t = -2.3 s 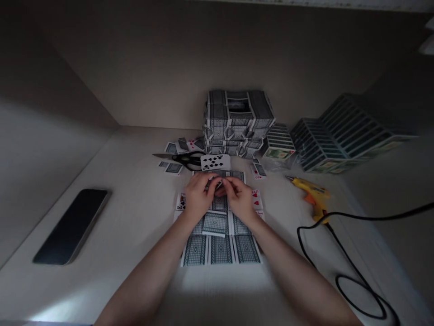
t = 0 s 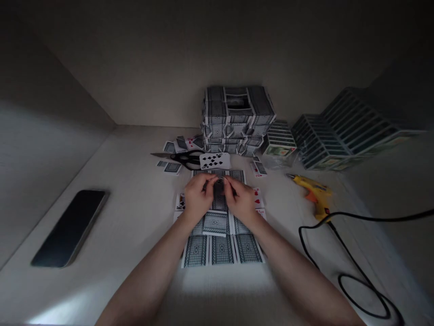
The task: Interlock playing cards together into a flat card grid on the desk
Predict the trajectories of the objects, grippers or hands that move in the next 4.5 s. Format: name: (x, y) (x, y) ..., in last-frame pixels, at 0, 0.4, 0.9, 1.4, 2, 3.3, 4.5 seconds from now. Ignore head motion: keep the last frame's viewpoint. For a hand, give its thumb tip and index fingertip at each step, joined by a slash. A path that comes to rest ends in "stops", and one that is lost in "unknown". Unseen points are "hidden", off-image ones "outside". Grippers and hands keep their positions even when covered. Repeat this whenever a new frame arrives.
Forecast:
left hand: (214, 179)/(216, 179) (212, 179)/(215, 177) (217, 180)/(217, 172) (218, 182)/(220, 174) (215, 182)/(222, 175) (211, 176)/(215, 171) (216, 176)/(214, 165)
right hand: (225, 183)/(219, 180) (225, 185)/(220, 176) (228, 180)/(226, 182) (229, 181)/(226, 182) (230, 179)/(227, 182) (226, 177)/(225, 183) (225, 174)/(228, 177)

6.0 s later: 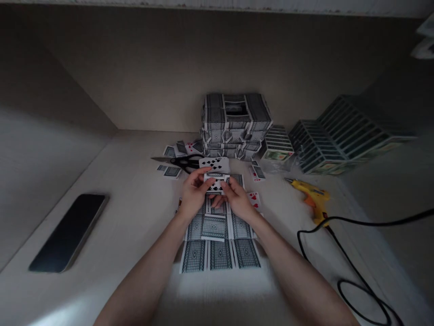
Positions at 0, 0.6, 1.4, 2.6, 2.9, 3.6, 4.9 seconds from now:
ten of spades playing card with folded edges: (216, 184) (215, 183) (216, 184) (216, 184) (217, 184) (218, 187) (217, 193)
left hand: (214, 179)/(211, 169) (213, 177)/(210, 166) (217, 181)/(215, 171) (205, 178)/(208, 182) (207, 179)/(211, 179) (213, 181)/(213, 177) (209, 184)/(212, 185)

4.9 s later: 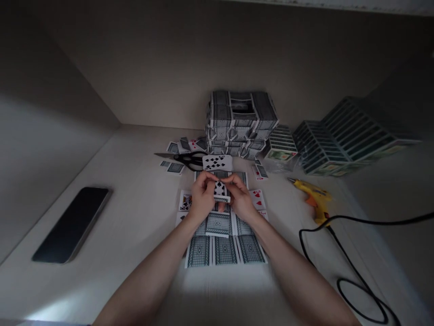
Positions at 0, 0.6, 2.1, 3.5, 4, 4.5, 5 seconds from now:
right hand: (225, 184)/(224, 183) (224, 181)/(222, 198) (218, 185)/(217, 196) (221, 184)/(218, 192) (222, 183)/(216, 185) (222, 184)/(220, 193) (221, 184)/(214, 187)

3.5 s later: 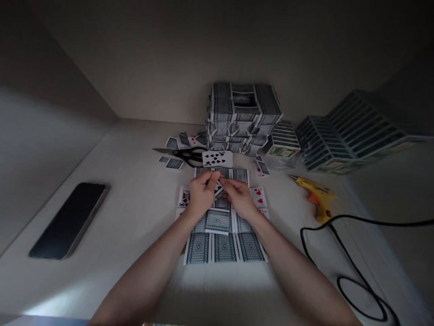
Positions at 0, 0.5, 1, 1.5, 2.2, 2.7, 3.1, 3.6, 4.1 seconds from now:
right hand: (221, 180)/(218, 189) (222, 180)/(216, 181) (222, 181)/(220, 190) (220, 181)/(214, 183) (221, 180)/(216, 182) (221, 181)/(215, 180) (222, 181)/(218, 180) (221, 181)/(217, 182) (220, 181)/(217, 183)

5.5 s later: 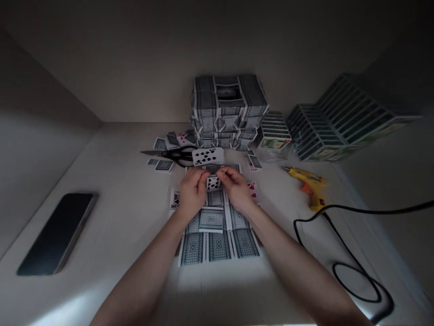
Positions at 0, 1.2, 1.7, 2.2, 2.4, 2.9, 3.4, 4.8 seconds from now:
ten of spades playing card with folded edges: (213, 182) (216, 192) (216, 188) (212, 178) (214, 175) (210, 174) (210, 178) (217, 174)
left hand: (206, 174)/(210, 179) (211, 176)/(206, 190) (211, 173)/(201, 189) (210, 173)/(208, 168) (205, 172)/(208, 165) (203, 170)/(205, 165) (200, 169)/(202, 168) (217, 185)/(218, 176)
right hand: (217, 173)/(217, 175) (213, 176)/(216, 182) (221, 169)/(217, 175) (217, 172)/(214, 170) (220, 170)/(215, 171) (218, 173)/(215, 175) (214, 176)/(214, 174) (221, 172)/(218, 164)

